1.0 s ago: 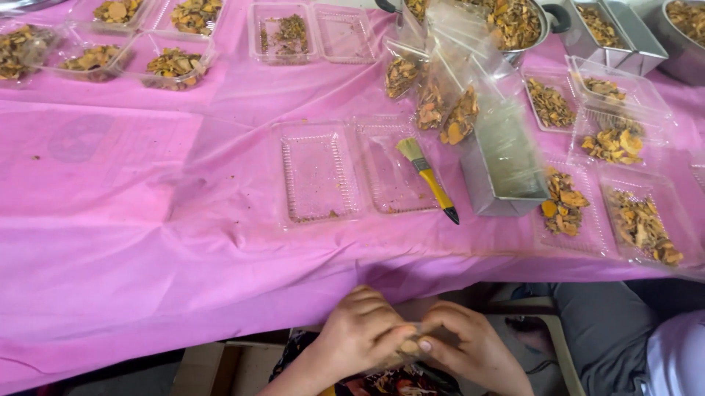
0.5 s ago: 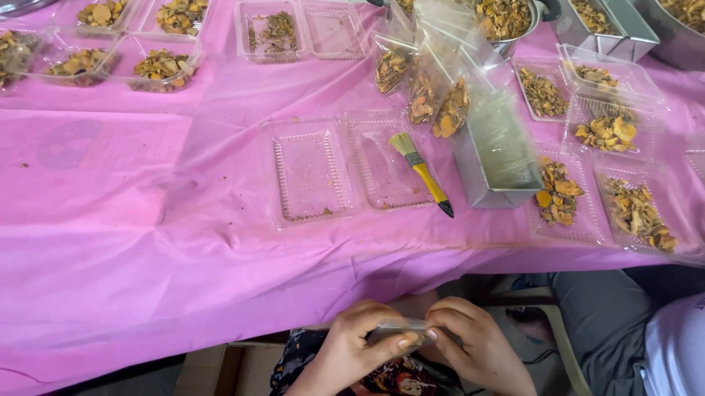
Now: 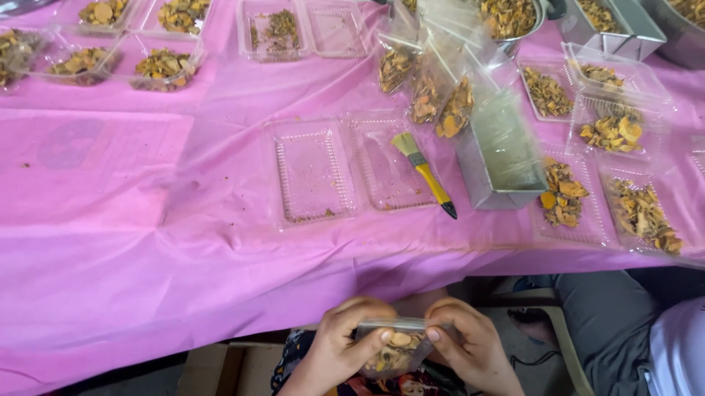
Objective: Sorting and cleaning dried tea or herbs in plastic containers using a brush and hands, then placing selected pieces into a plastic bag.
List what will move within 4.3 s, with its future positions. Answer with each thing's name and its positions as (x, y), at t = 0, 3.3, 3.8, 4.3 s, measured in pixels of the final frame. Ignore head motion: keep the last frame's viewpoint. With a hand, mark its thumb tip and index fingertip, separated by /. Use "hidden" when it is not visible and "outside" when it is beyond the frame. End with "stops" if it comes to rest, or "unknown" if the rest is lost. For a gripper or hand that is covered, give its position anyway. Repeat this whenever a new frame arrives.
bunch of filled zip bags: (442, 98) (422, 69) (380, 41) hidden
right hand: (434, 324)/(433, 322) (444, 58)/(437, 17) (442, 7)/outside (6, 360)/(34, 351)

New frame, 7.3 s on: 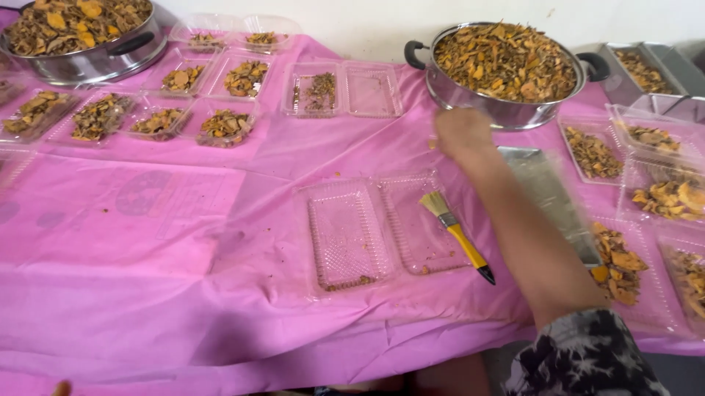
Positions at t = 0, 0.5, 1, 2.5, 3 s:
yellow-handled brush: (456, 232) (456, 232) (450, 214) (467, 185) (457, 189)
empty clear clamshell container: (382, 231) (383, 229) (382, 215) hidden hidden
clear clamshell container with herb crumbs: (342, 89) (342, 89) (342, 89) (346, 88) (337, 204)
right hand: (441, 144)/(445, 127) (395, 302)/(380, 253) (451, 238)/(437, 208) (478, 209)/(465, 189) (469, 210)/(453, 191)

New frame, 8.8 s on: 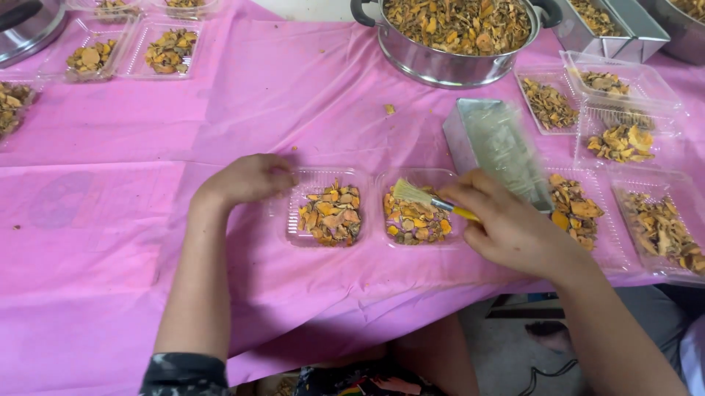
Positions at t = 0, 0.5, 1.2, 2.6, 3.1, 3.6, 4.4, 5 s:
yellow-handled brush: (446, 206) (451, 188) (327, 184) (345, 177) (363, 198) (401, 212) (396, 238) (437, 240)
left hand: (296, 182)/(290, 176) (281, 170)/(284, 171) (288, 164)/(297, 156) (289, 166)/(298, 161) (289, 168)/(297, 165) (316, 230)/(305, 224) (333, 208)/(339, 198) (295, 180)/(292, 184)
right hand: (467, 225)/(438, 196) (480, 222)/(478, 197) (341, 192)/(340, 183) (347, 165)/(350, 168) (376, 176)/(370, 181) (438, 210)/(426, 207) (410, 234)/(414, 239) (468, 240)/(469, 244)

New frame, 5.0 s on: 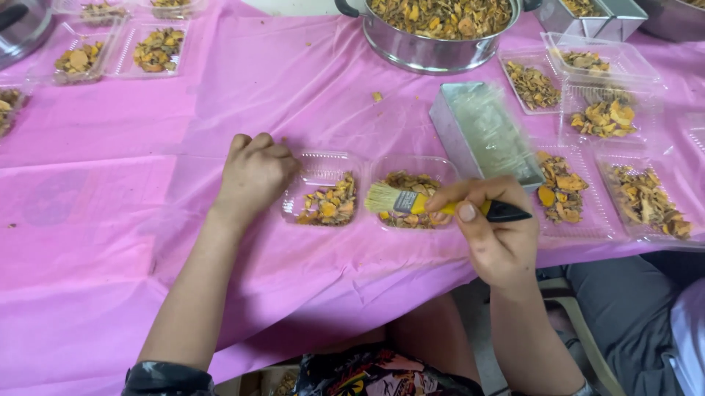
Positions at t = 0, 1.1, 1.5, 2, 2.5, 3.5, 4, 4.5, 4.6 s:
yellow-handled brush: (434, 205) (396, 207) (382, 195) (441, 205) (443, 191) (430, 205) (424, 204) (402, 197) (378, 205)
dried herb slice: hidden hidden hidden hidden (339, 168) (298, 170) hidden hidden hidden
left hand: (292, 164)/(290, 169) (328, 156)/(336, 147) (328, 167)/(332, 157) (309, 175)/(312, 164) (336, 175)/(339, 168) (295, 156)/(289, 153) (306, 186)/(302, 178) (315, 173)/(312, 179) (323, 168)/(325, 172)
right hand: (464, 202)/(465, 207) (419, 217)/(423, 219) (395, 226)/(401, 225) (465, 223)/(467, 226) (472, 213)/(475, 211) (451, 218)/(451, 223) (453, 217)/(457, 223) (421, 212)/(423, 218) (375, 208)/(384, 215)

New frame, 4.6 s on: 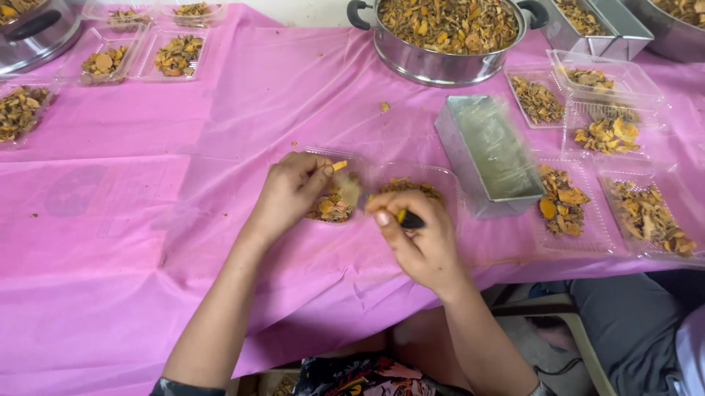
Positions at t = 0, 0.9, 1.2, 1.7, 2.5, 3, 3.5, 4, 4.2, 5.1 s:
yellow-handled brush: (380, 207) (427, 210) (429, 215) (380, 207) (427, 212) (430, 217) (427, 214) (385, 209) (382, 211) (431, 205)
dried herb slice: (339, 166) (308, 164) hidden hidden hidden hidden hidden hidden hidden hidden
dried herb slice: hidden hidden hidden hidden hidden hidden (321, 185) (328, 177) (327, 167) hidden
left hand: (328, 171)/(330, 175) (304, 181)/(301, 177) (313, 192)/(308, 189) (331, 175)/(338, 168) (311, 178)/(306, 174) (319, 203)/(316, 200) (316, 193)/(320, 186) (319, 184)/(324, 180) (321, 170)/(322, 168) (323, 212)/(324, 208)
right hand: (376, 210)/(385, 216) (456, 227)/(460, 231) (460, 232)/(464, 237) (393, 217)/(399, 224) (451, 231)/(455, 237) (457, 234)/(461, 242) (449, 225)/(452, 230) (404, 209)/(400, 204) (394, 212)/(397, 210) (458, 214)/(461, 211)

